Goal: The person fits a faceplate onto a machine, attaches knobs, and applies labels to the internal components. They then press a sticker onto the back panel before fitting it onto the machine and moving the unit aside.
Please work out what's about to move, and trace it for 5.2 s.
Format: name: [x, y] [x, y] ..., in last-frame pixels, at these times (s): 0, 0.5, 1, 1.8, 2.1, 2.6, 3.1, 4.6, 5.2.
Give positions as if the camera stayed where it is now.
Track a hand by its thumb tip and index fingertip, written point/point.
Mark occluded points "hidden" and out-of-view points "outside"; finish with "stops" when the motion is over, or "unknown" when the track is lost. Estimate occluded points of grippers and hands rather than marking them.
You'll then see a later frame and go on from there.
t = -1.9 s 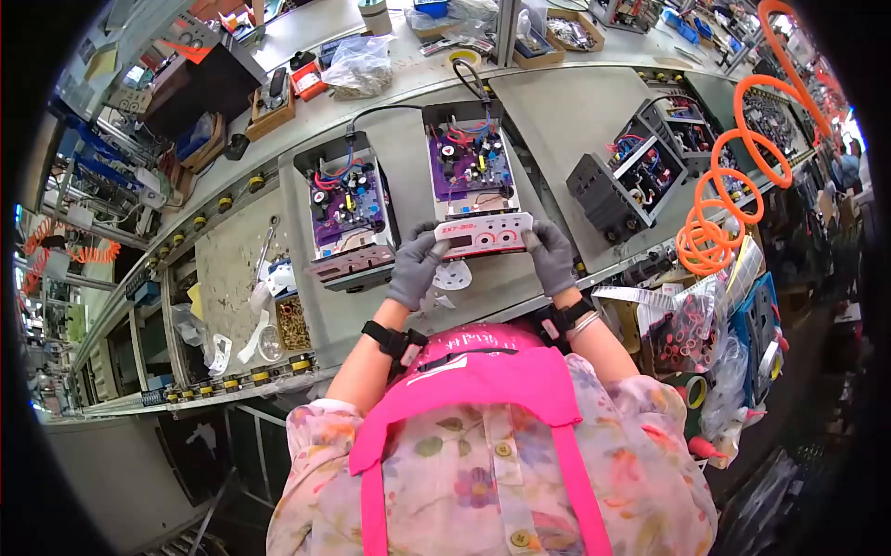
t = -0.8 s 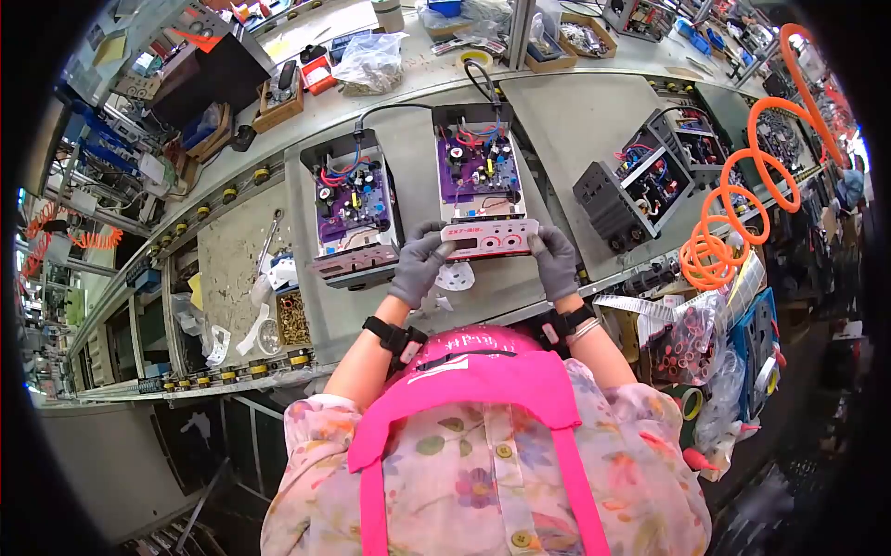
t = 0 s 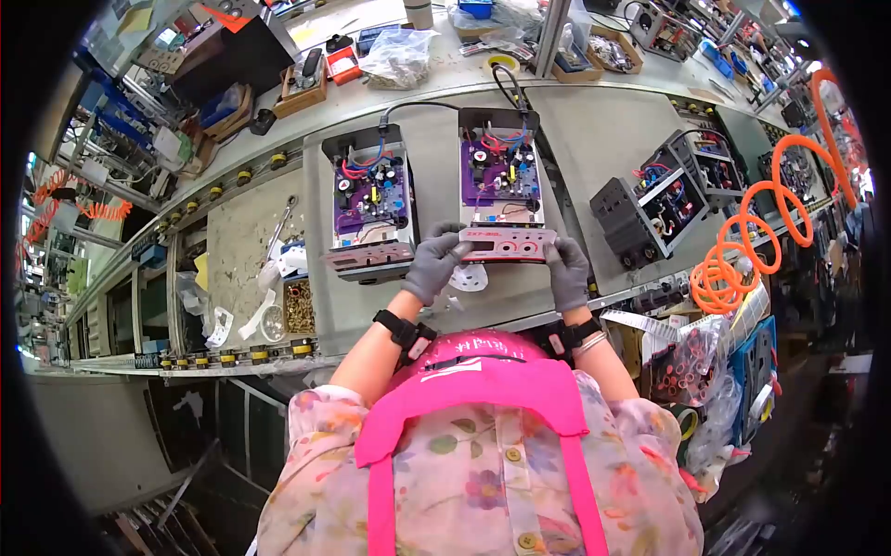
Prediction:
white sticker backing paper: [469, 278] [469, 278] [469, 278] [406, 331] [326, 341] [307, 376] [326, 384] hidden hidden
handful of orange and black knobs: hidden hidden hidden hidden hidden hidden hidden [450, 325] [493, 278]
left hand: [467, 247]/[471, 238] [469, 242]/[466, 244] [471, 242]/[459, 244] [412, 285]/[417, 286] [336, 339]/[331, 335] [308, 373]/[307, 374] [307, 401]/[316, 387] [463, 292]/[487, 302] [496, 259]/[498, 260]
right hand: [545, 246]/[547, 245] [546, 244]/[546, 245] [543, 240]/[549, 241] [717, 360]/[722, 354] [693, 362]/[709, 342] [688, 349]/[705, 334] [684, 346]/[699, 332] [450, 337]/[438, 305] [561, 286]/[558, 256]

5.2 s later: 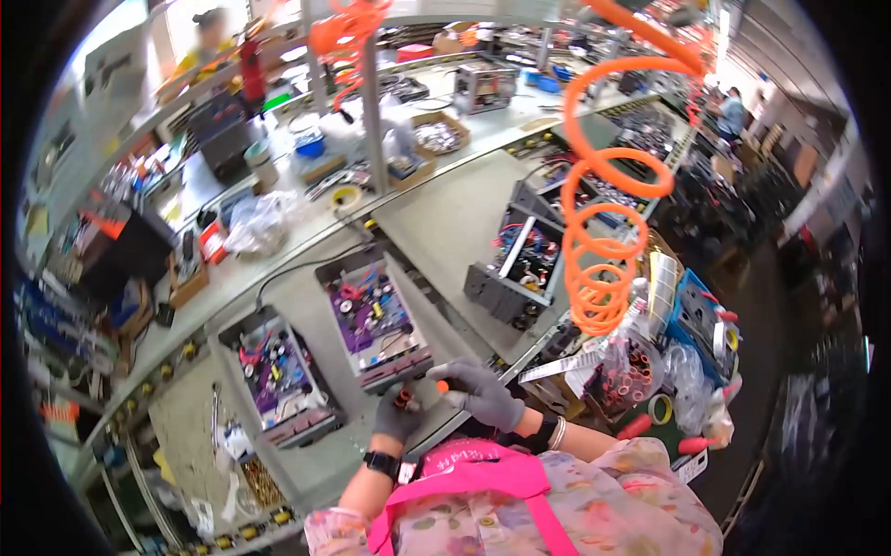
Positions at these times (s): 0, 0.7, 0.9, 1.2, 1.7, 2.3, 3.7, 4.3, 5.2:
white and red faceplate sticker: [395, 367] [365, 314] [364, 318] [364, 316] [364, 316] [359, 311] [352, 299] [345, 302] [366, 348]
open welding machine with purple circuit board: [374, 317] [373, 334] [372, 335] [369, 336] [365, 336] [362, 337] [359, 323] [351, 326] [355, 344]
handful of orange and black knobs: [405, 400] [402, 406] [401, 408] [400, 407] [401, 407] [393, 393] [389, 392] [392, 393] [393, 439]
orange and black knob: [441, 386] [406, 306] [391, 312] [394, 313] [383, 312] [376, 312] [373, 299] hidden hidden
left hand: [400, 383]/[402, 383] [395, 387]/[403, 390] [394, 387]/[403, 391] [394, 386]/[402, 387] [396, 387]/[404, 387] [382, 373]/[394, 371] [380, 359]/[391, 358] [383, 359]/[394, 361] [390, 405]/[415, 405]
right hand: [447, 394]/[433, 372] [411, 315]/[397, 305] [398, 317]/[382, 305] [394, 318]/[382, 307] [387, 317]/[382, 312] [388, 336]/[378, 311] [374, 305]/[361, 297] [363, 309]/[350, 304] [361, 330]/[364, 321]

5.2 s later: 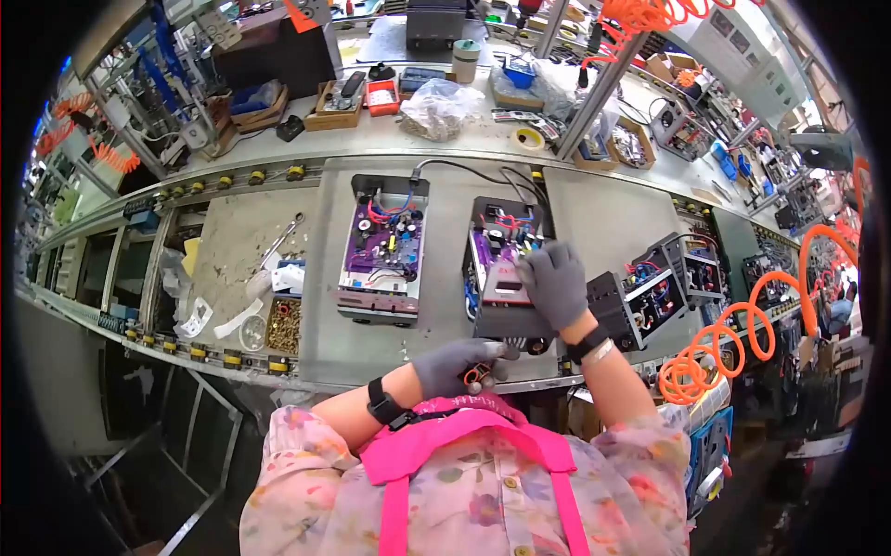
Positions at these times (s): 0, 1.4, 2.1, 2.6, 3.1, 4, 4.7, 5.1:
open welding machine with purple circuit board: [507, 271] [492, 326] stops
open welding machine with purple circuit board: [383, 250] [385, 250] [381, 258] [381, 258] [375, 270] [380, 270] [370, 273] [370, 273]
handful of orange and black knobs: [475, 374] [380, 344] [364, 348] [369, 353] [366, 356] hidden hidden hidden
orange and black knob: hidden [432, 333] [398, 232] [383, 230] [371, 238] [344, 257] stops
left hand: [500, 344]/[513, 357] [389, 321]/[392, 324] [384, 314]/[389, 334] [384, 326]/[403, 305] [359, 300]/[407, 325] [361, 299]/[410, 316] [364, 301]/[412, 321] [359, 300]/[402, 322]
right hand: [520, 263]/[531, 258] [435, 344]/[434, 325] [415, 244]/[407, 224] [405, 241]/[399, 229] [395, 275]/[379, 246] [390, 292]/[373, 275] [384, 257]/[376, 248] [379, 260]/[372, 243]

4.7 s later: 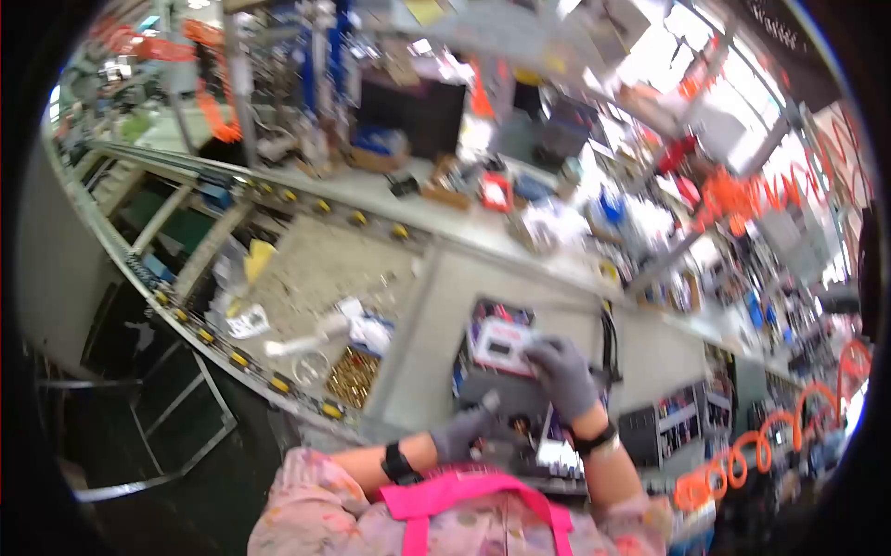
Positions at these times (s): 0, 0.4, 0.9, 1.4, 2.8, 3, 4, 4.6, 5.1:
open welding machine with purple circuit board: [564, 442] [564, 442] [564, 442] [564, 442] [560, 358] [438, 311] stops
open welding machine with purple circuit board: [497, 368] [498, 368] [503, 369] [504, 372] [488, 332] [493, 325] [366, 284] stops
orange and black knob: hidden [523, 360] [519, 366] [336, 324] stops
pair of black power cords: [608, 331] [608, 331] [608, 331] [608, 331] [608, 331] [608, 331] [608, 331] [529, 302] [518, 307]
gray conveyor pallet: [487, 368] [487, 368] [487, 368] [487, 368] [487, 368] [495, 365] [458, 357] [394, 344] [391, 347]
left hand: [496, 393]/[519, 417] [499, 392]/[520, 417] [499, 398]/[518, 432] [501, 405]/[513, 438] [496, 391]/[506, 394] [498, 393]/[500, 394] [442, 385]/[438, 385] [418, 404]/[419, 404] [440, 410]/[441, 411]
right hand: [533, 364]/[530, 354] [524, 364]/[525, 349] [521, 369]/[521, 358] [533, 377]/[544, 340] [566, 424]/[560, 412] [583, 422]/[587, 416] [558, 421]/[558, 421] [586, 362]/[588, 347] [576, 371]/[581, 366]

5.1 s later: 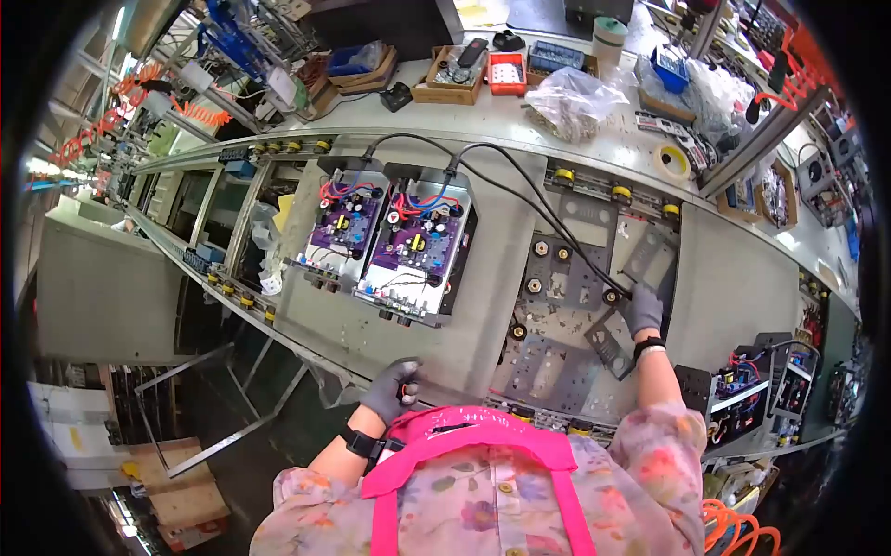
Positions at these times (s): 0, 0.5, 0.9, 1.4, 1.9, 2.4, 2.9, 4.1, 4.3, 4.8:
pair of black power cords: [546, 215] [441, 235] [450, 216] [460, 279] [460, 279] [460, 279] hidden hidden hidden hidden
gray conveyor pallet: [404, 278] [393, 271] [393, 271] [394, 270] [355, 271] [233, 258] [233, 258] hidden hidden hidden
gray conveyor pallet: [731, 313] [731, 313] [731, 313] [731, 313] hidden hidden hidden [724, 335] [726, 348] [659, 311]
left hand: [412, 365]/[419, 363] [409, 406]/[419, 409] [335, 396]/[346, 398] [331, 391]/[342, 391] [314, 419]/[321, 410] [290, 427]/[294, 414] [330, 339]/[339, 334] [647, 399]/[644, 396] [652, 402]/[647, 395] [564, 388]/[563, 381]
right hand: [626, 300]/[634, 293] [544, 281]/[511, 309] [465, 255]/[456, 261] [500, 314]/[518, 312] [446, 325]/[453, 323] [291, 316]/[293, 305] [391, 384]/[392, 375] [554, 526]/[560, 519] [558, 532]/[563, 525] [565, 507]/[569, 497]

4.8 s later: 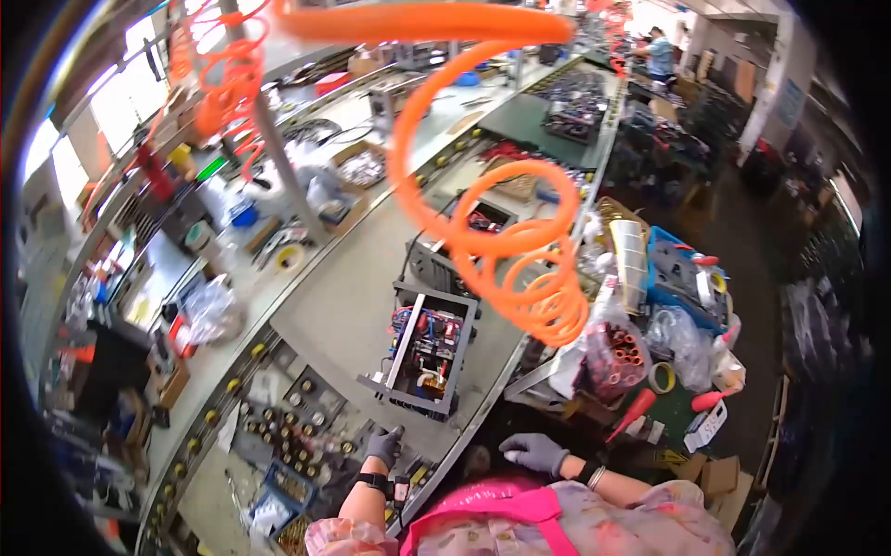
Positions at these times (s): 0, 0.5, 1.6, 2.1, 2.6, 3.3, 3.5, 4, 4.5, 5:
gray conveyor pallet: [397, 320] [326, 412] [328, 428] stops
open dark gray welding machine with crossbar: [425, 352] [425, 352] [276, 424] [261, 439] [279, 426] stops
open dark gray welding machine with crossbar: [466, 239] [374, 367] [336, 498] [357, 497] [362, 493] [353, 479] stops
white strip of barcode labels: [536, 373] [536, 373] [536, 373] [536, 373] [536, 373] [536, 373] [543, 367] [550, 399] [553, 417] [549, 396]
left hand: [402, 428]/[398, 427] [287, 531]/[287, 521] [261, 480]/[242, 465] [297, 523]/[266, 503] [282, 472]/[271, 466] [344, 510]/[323, 478] [465, 505]/[453, 467] [535, 434]/[525, 390] [542, 435]/[534, 392] [549, 444]/[547, 423]
right hand: [508, 455]/[502, 449] [375, 431]/[360, 415] [353, 551]/[351, 539] [370, 547]/[370, 538] [376, 545]/[370, 533] [516, 413]/[519, 412] [510, 386]/[510, 391] [557, 387]/[552, 390] [548, 428]/[541, 431] [559, 435]/[560, 422]

